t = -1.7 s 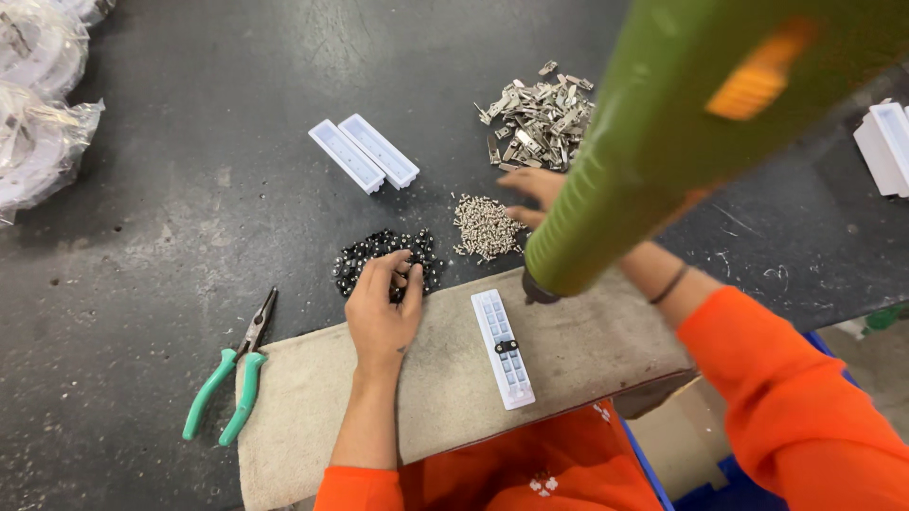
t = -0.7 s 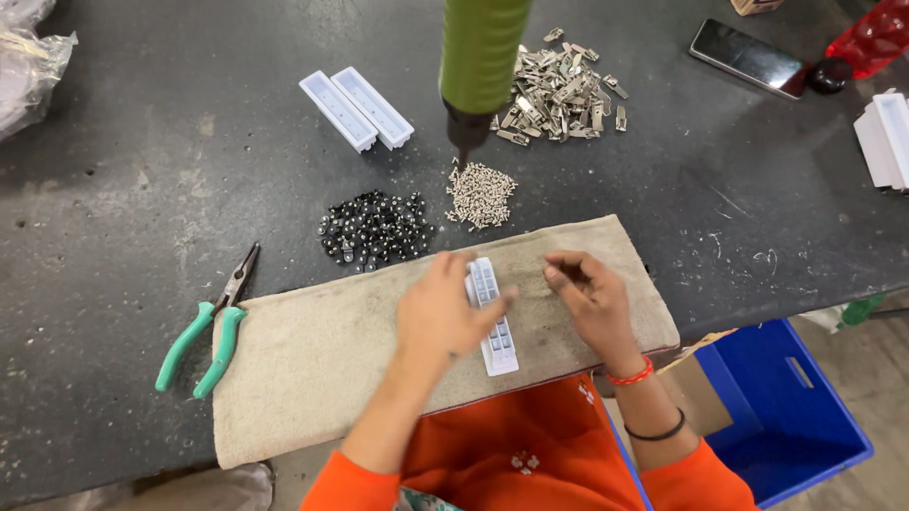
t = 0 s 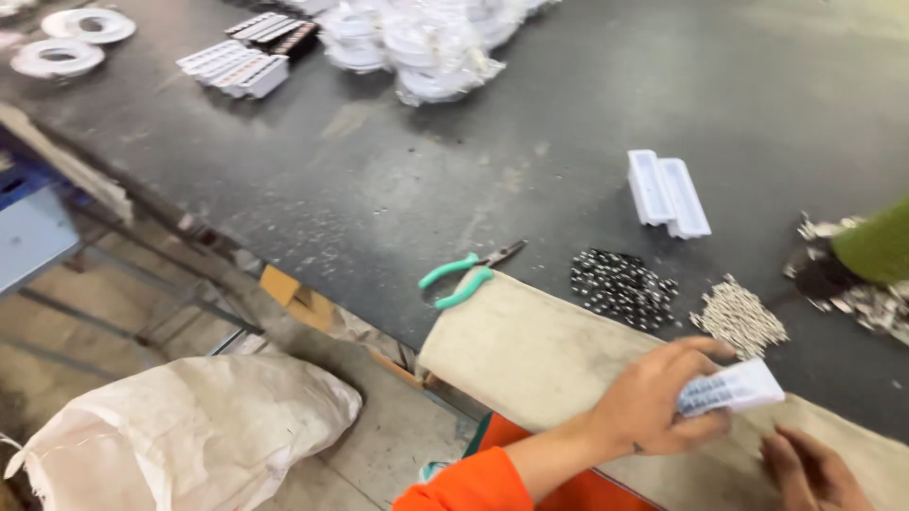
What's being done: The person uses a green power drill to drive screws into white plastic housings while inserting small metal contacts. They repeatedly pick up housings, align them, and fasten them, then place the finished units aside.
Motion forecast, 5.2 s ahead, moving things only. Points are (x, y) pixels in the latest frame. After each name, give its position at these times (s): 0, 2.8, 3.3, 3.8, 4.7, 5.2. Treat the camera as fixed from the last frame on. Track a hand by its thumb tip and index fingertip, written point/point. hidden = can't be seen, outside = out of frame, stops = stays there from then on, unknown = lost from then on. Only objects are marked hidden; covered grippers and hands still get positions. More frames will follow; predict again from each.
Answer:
green power drill: (866, 253) outside outside outside (885, 151) (885, 151)
white plastic housing: (724, 390) (731, 393) (706, 391) (707, 390) (689, 385) (679, 385)
left hand: (719, 417)/(701, 378) (739, 425)/(729, 359) (732, 419)/(712, 357) (728, 421)/(714, 355) (725, 417)/(690, 351) (706, 410)/(682, 345)
right hand: (778, 440)/(779, 433) outside outside outside outside (790, 296)/(806, 294)

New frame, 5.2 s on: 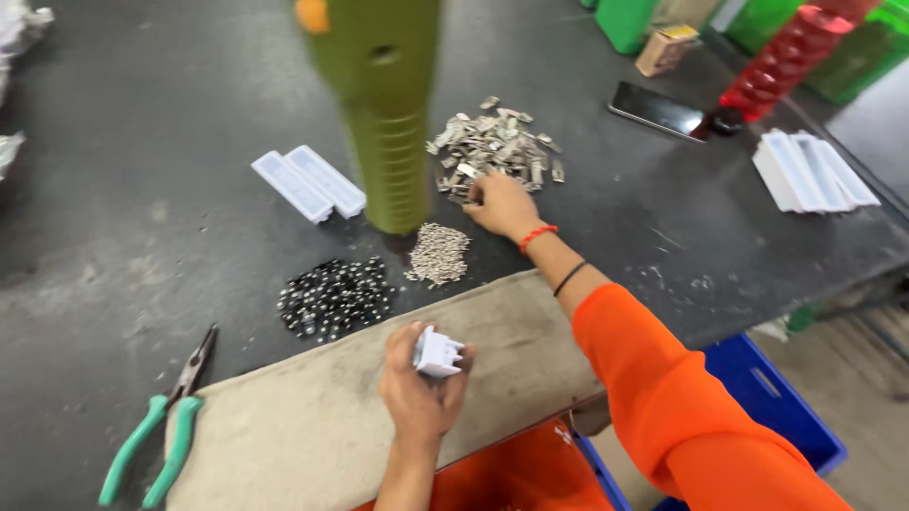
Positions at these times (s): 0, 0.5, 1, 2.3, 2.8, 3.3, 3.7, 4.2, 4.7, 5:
white plastic housing: (438, 352) (438, 357) (459, 360) (452, 363) (454, 368) (456, 367) (455, 370) (472, 341) stops
small metal contact clip: (470, 173) (498, 327) (507, 323) (464, 363) (466, 372) (468, 371) (465, 375) (484, 343) stops
left hand: (469, 346)/(417, 322) (470, 348)/(418, 327) (488, 353)/(444, 327) (486, 359)/(443, 321) (495, 355)/(455, 327) (497, 356)/(456, 326) (500, 362)/(454, 330) (512, 340)/(466, 311) stops
right hand: (467, 206)/(474, 197) (523, 356)/(516, 342) (512, 352)/(515, 322) (472, 384)/(475, 357) (497, 303)/(494, 290) (467, 282)/(465, 275) (468, 285)/(465, 274) (489, 264)/(484, 254) stops

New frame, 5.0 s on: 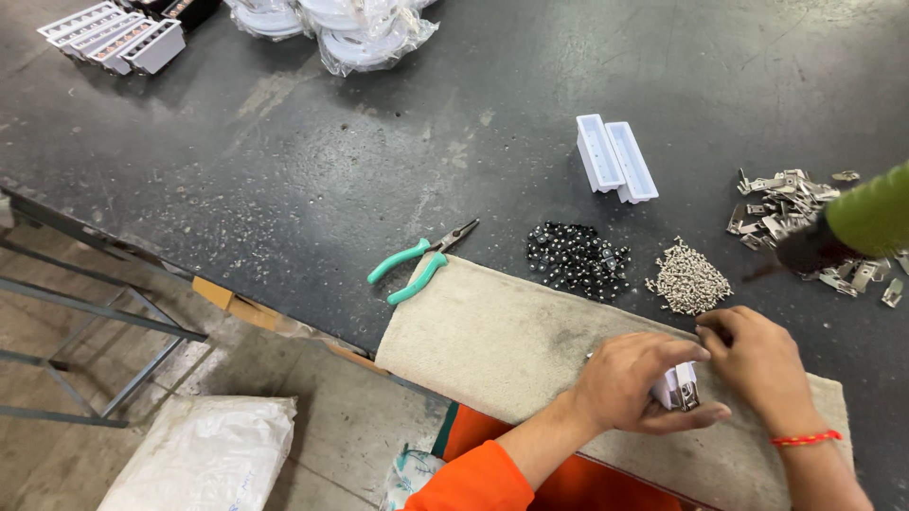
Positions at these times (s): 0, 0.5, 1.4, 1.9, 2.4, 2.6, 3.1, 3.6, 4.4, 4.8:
green power drill: (859, 223) (859, 223) (859, 223) (859, 223) (859, 223) (859, 223) outside outside outside outside
white plastic housing: (676, 385) (678, 385) (650, 399) (647, 401) (654, 398) (657, 398) stops
small metal contact clip: (687, 395) (689, 395) (661, 414) (656, 411) (664, 410) (667, 410) (670, 406) stops
left hand: (721, 417)/(693, 353) (721, 419)/(693, 355) (691, 432)/(676, 364) (696, 427)/(684, 365) (694, 418)/(683, 361) (703, 421)/(681, 361) (705, 419)/(683, 358) (703, 419)/(685, 358) (703, 423)/(684, 359) (708, 427)/(690, 360)
right hand: (702, 329)/(705, 320) (751, 372)/(753, 362) (685, 435)/(695, 415) (680, 434)/(676, 409) (679, 414)/(688, 406) (754, 388)/(760, 373) outside outside outside outside

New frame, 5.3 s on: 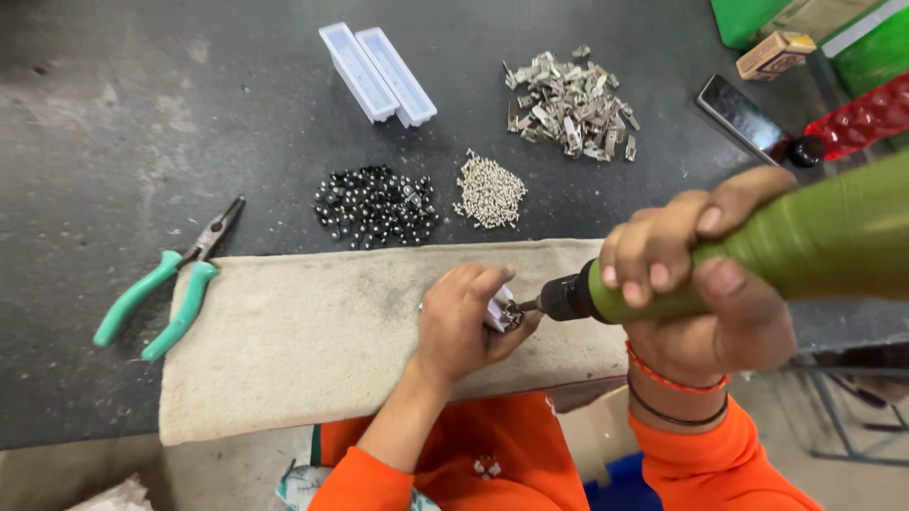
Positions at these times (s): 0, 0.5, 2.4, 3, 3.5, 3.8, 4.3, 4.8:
green power drill: (753, 255) (743, 143) (743, 143) (759, 183) (763, 204) (741, 209) (761, 120) (632, 133)
white plastic housing: (498, 308) (497, 300) (507, 269) (497, 281) (494, 286) stops
left hand: (536, 312)/(508, 269) (529, 299)/(499, 258) (533, 276)/(499, 245) (521, 288)/(497, 255) (525, 292)/(496, 261) (525, 289)/(494, 254) (522, 292)/(490, 259) (504, 299)/(484, 253)
right hand: (731, 269)/(722, 228) (573, 317)/(583, 284) (685, 143)/(687, 103) (710, 198)/(713, 184) (680, 223)/(684, 196) (648, 223)/(668, 194) (645, 205)/(641, 160) (496, 310)/(518, 272)

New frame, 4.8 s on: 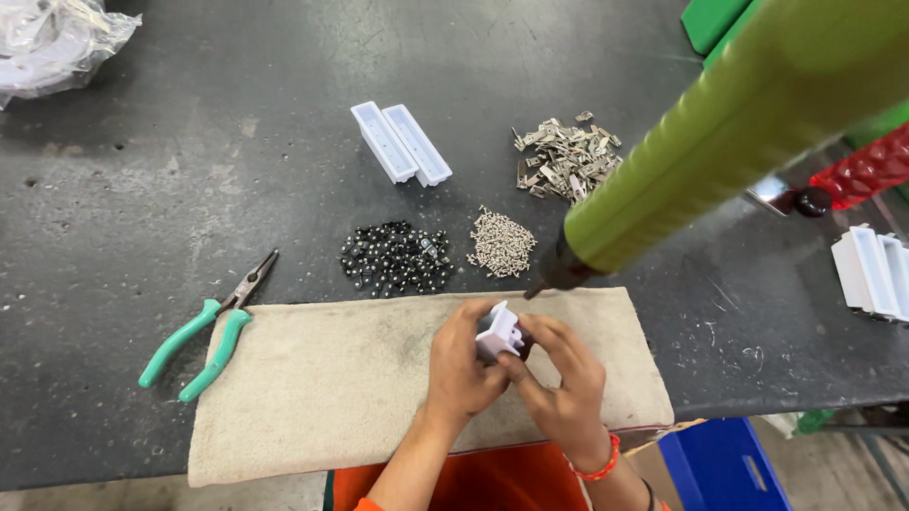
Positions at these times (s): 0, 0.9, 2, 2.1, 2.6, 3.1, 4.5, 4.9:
white plastic housing: (498, 332) (507, 323) (513, 315) (512, 316) (511, 318) (511, 318) (509, 324) (507, 325)
small metal contact clip: hidden (576, 208) hidden hidden hidden (560, 330) hidden hidden
left hand: (514, 347)/(493, 303) (536, 334)/(502, 298) (539, 328)/(503, 291) (540, 330)/(504, 290) (541, 333)/(503, 292) (541, 330)/(503, 293) (536, 335)/(502, 298) (535, 335)/(502, 303)
right hand: (506, 359)/(526, 321) (557, 204)/(563, 192) (567, 327)/(549, 321) (554, 330)/(543, 321) (543, 342)/(544, 322) (546, 335)/(549, 313) (542, 345)/(543, 321) (540, 345)/(542, 322)

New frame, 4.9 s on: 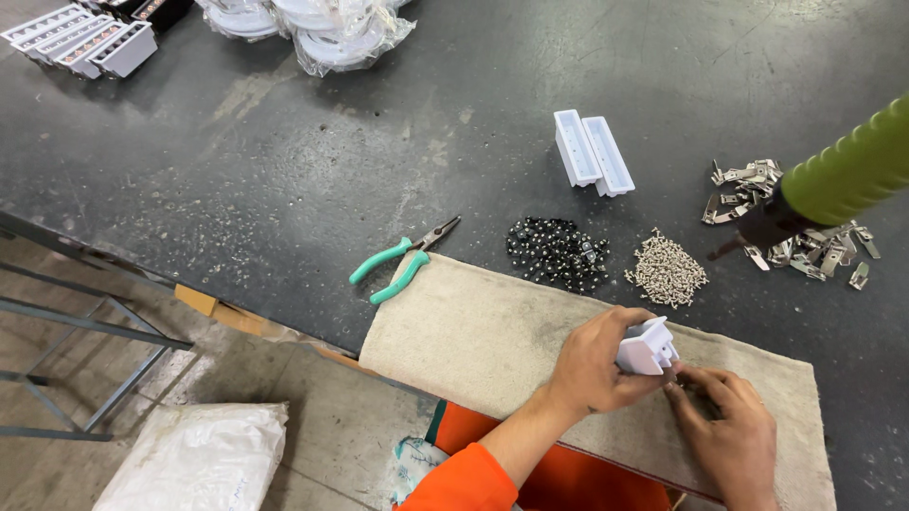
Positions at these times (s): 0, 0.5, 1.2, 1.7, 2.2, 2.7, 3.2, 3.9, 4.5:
white plastic housing: (646, 348) (646, 347) (625, 356) (622, 355) (619, 354) (623, 355) (617, 362) (626, 362) (628, 364)
small metal contact clip: hidden (680, 381) (659, 383) (679, 373) (648, 360) (640, 366) (626, 374) (637, 374) (638, 375)
left hand: (674, 369)/(647, 324) (679, 371)/(648, 321) (657, 375)/(633, 327) (656, 376)/(631, 329) (642, 379)/(630, 328) (656, 377)/(638, 308) (661, 379)/(636, 327) (668, 380)/(647, 329) (670, 382)/(643, 331)
right hand: (671, 390)/(682, 367) (676, 391)/(685, 366) (660, 410)/(669, 391) (676, 397)/(696, 367) (644, 381)/(664, 356) (636, 386)/(654, 363) (727, 343)/(722, 327) (695, 295)/(702, 271) (700, 300)/(710, 294)

